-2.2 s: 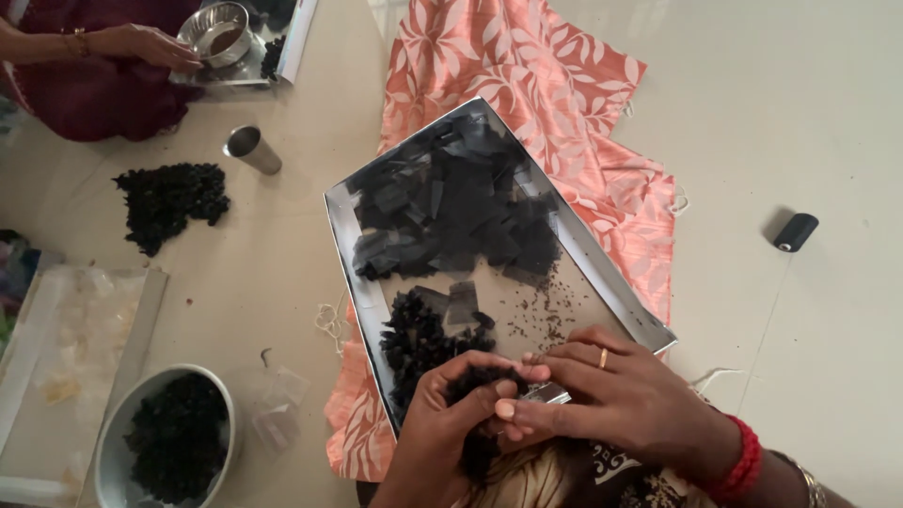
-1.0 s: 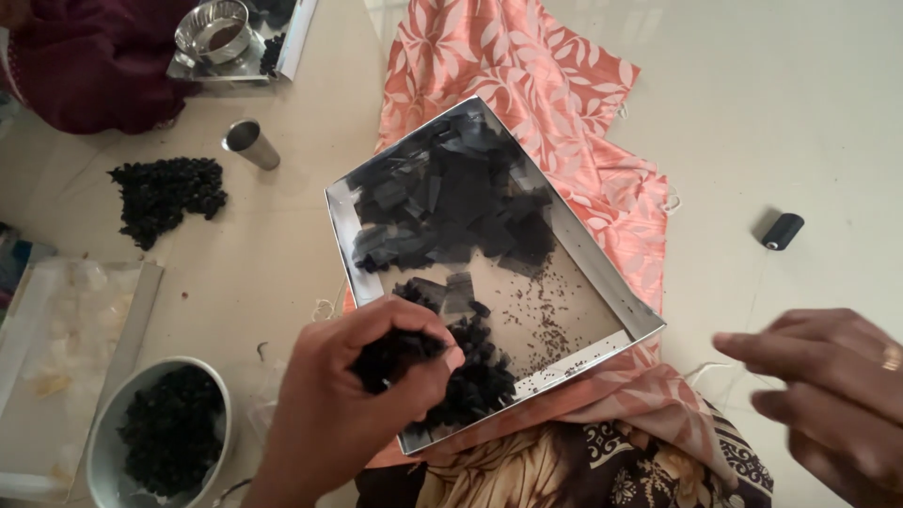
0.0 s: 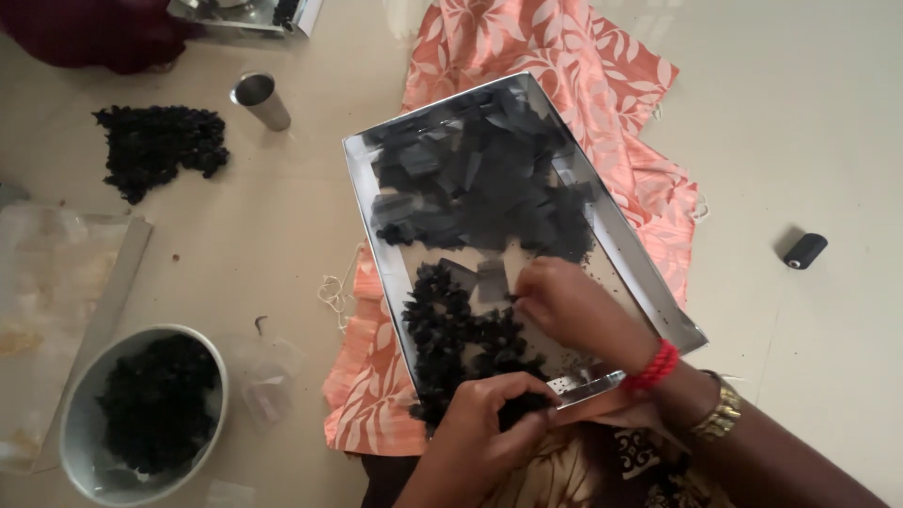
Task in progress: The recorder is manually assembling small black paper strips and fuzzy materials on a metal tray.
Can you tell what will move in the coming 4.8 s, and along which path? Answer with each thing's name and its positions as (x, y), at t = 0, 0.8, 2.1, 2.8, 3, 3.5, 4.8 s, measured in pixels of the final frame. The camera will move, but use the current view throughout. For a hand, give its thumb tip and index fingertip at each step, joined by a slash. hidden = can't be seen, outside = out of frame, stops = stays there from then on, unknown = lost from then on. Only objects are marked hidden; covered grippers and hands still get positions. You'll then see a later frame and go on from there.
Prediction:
black fabric bud garland: (466, 353) (471, 341) (481, 336) (484, 340) (492, 351) (485, 345) (488, 335)
small black fabric bud: (514, 299) (538, 340) hidden hidden hidden hidden hidden
left hand: (543, 415)/(549, 404) (532, 348)/(533, 340) (547, 367)/(552, 367) (575, 365)/(582, 358) (597, 391)/(604, 384) (577, 364)/(578, 364) (563, 344)/(563, 350)
right hand: (523, 305)/(525, 294) (561, 356)/(548, 346) (568, 390)/(551, 339) (579, 403)/(558, 404) (591, 374)/(570, 356) (645, 353)/(615, 353) (574, 406)/(576, 322)

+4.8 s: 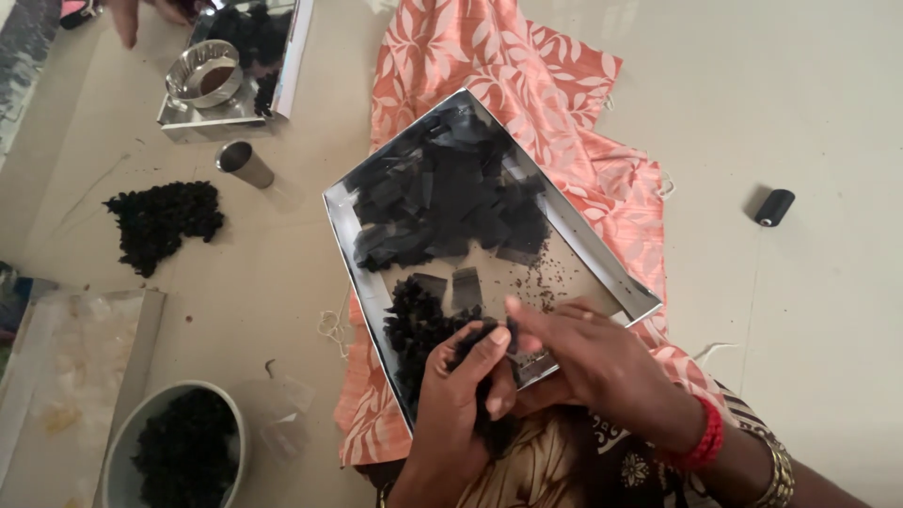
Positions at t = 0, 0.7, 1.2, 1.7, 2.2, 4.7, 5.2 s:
black fabric bud garland: (437, 339) (430, 344) (441, 349) (434, 342) (443, 349) (250, 203) (218, 230)
left hand: (503, 335)/(508, 341) (464, 361)/(476, 356) (495, 354)/(493, 349) (504, 352)/(512, 347) (461, 376)/(471, 364) unknown
right hand: (528, 390)/(509, 313) (727, 328)/(679, 307) (540, 403)/(515, 382) (535, 371)/(483, 339) (638, 360)/(595, 333) (447, 362)/(407, 314) (443, 374)/(413, 340)

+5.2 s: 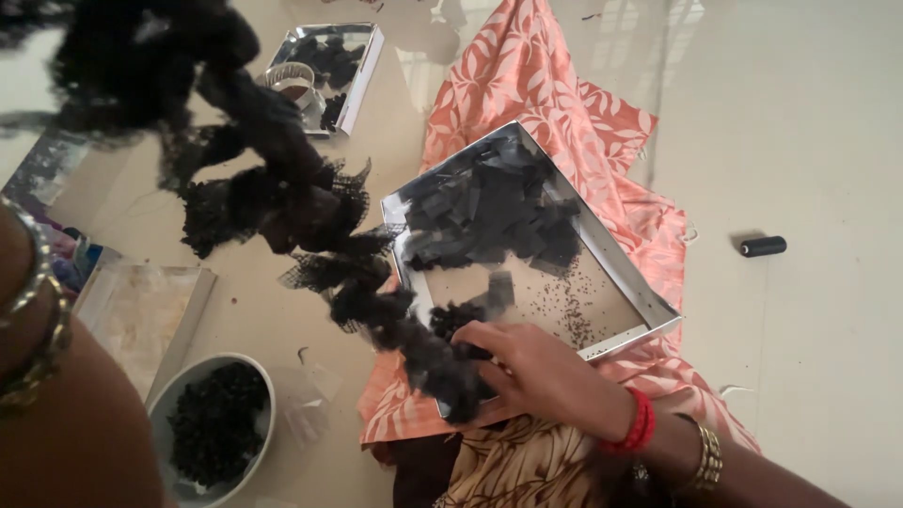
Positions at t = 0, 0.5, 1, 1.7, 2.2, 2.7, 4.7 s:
black fabric bud garland: (310, 219) (353, 263) (425, 336) (385, 341) (468, 286) (482, 285) (511, 328)
silver tray of black fabric squares: (521, 268) (521, 268) (521, 268) (521, 268) (521, 268) (521, 268) (557, 227)
right hand: (484, 374)/(461, 339) (534, 309)/(516, 284) (525, 314)/(515, 301) (526, 330)/(514, 320) (513, 303)/(493, 268) (545, 266)/(532, 237) outside

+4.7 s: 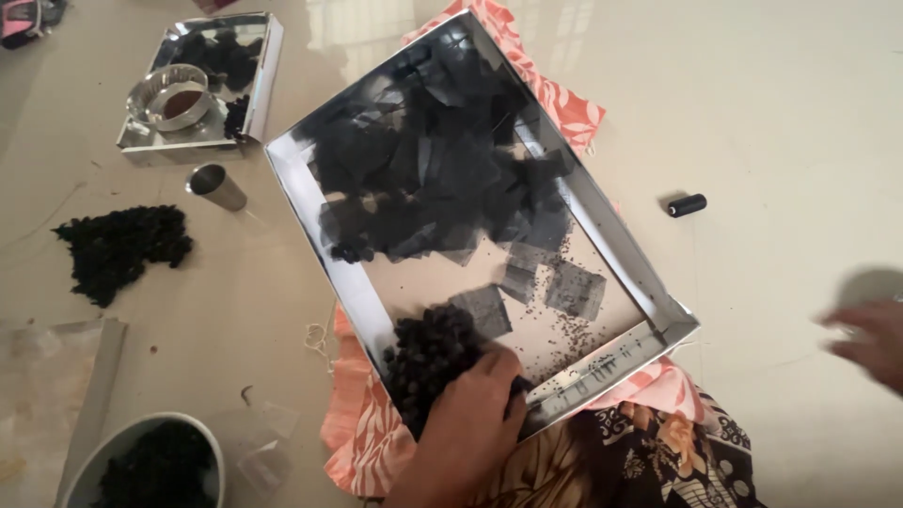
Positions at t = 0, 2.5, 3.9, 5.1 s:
silver tray of black fabric squares: (473, 233) (471, 254) (459, 239) (459, 239)
steel bowl of brown seeds: hidden (633, 245) (629, 225) (629, 225)
black mesh fabric square: (481, 312) (481, 312) (506, 310) (590, 330)
left hand: (524, 393)/(514, 376) (545, 424)/(547, 414) (518, 307)/(509, 303) (576, 308)/(590, 303)
right hand: (847, 323)/(835, 304) (668, 272)/(659, 277) (547, 293)/(522, 270) (648, 249)/(642, 239)

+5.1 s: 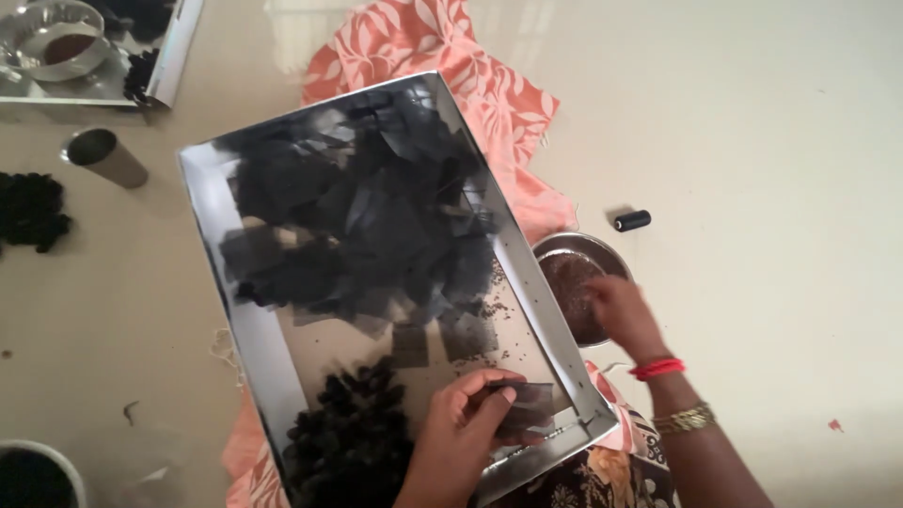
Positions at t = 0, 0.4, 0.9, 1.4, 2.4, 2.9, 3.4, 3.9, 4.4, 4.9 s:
black mesh fabric square: (523, 404) (512, 403) (513, 400) (512, 392) (510, 389) (515, 385) (519, 387) (526, 381) (532, 402) (526, 412)
left hand: (509, 391)/(526, 384) (499, 382)/(514, 373) (494, 382)/(511, 375) (492, 384)/(504, 366) (485, 382)/(501, 363) (487, 383)/(504, 365) (489, 383)/(506, 368) (511, 404)/(505, 366) (519, 420)/(518, 395) (517, 434)/(514, 416)
right hand: (591, 296)/(586, 284) (555, 315)/(548, 310) (586, 297)/(580, 293) (519, 381)/(502, 368) (552, 383)/(528, 347) (544, 387)/(523, 368) (547, 380)/(533, 366) (556, 378)/(540, 360) (547, 409)/(529, 391) (541, 424)/(525, 407)

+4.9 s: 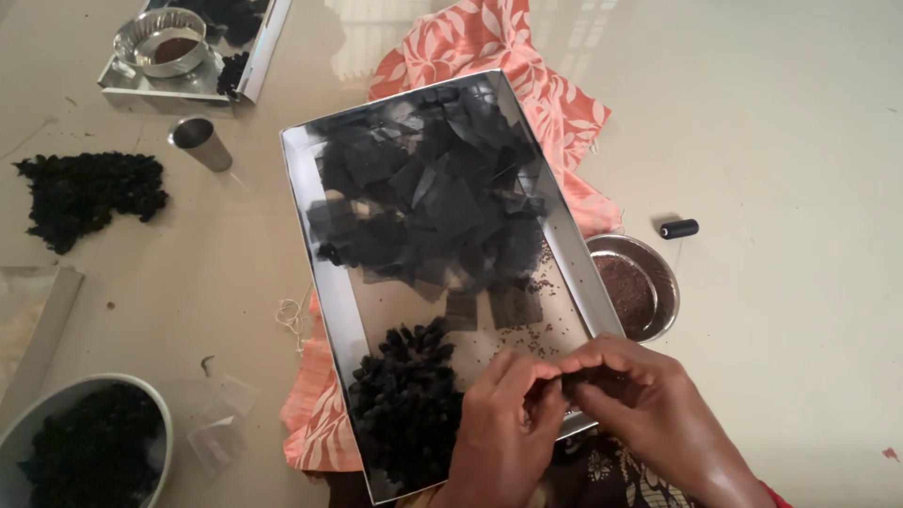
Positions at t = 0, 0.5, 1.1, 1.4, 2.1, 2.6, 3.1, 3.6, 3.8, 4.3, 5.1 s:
black mesh fabric square: (564, 382) (558, 397) (570, 396) (562, 389) (557, 388) (549, 404) (556, 393) (549, 393) (556, 395) (559, 387) (569, 414)
left hand: (557, 390)/(556, 373) (554, 400)/(550, 388) (553, 403)/(559, 382) (553, 399)/(552, 384) (557, 407)/(556, 388) (540, 406)/(542, 399) (548, 410)/(551, 403) (531, 392)/(546, 389) (540, 409)/(548, 399) (554, 409)/(557, 384) (547, 469)/(553, 442)
right hand: (579, 388)/(565, 371) (583, 404)/(564, 378) (591, 391)/(575, 377) (577, 390)/(560, 377) (575, 390)/(562, 382) (576, 432)/(557, 404) (577, 403)/(559, 393) (566, 409)/(555, 393) (571, 411)/(561, 395) (584, 396)/(573, 387) (581, 410)/(575, 407)

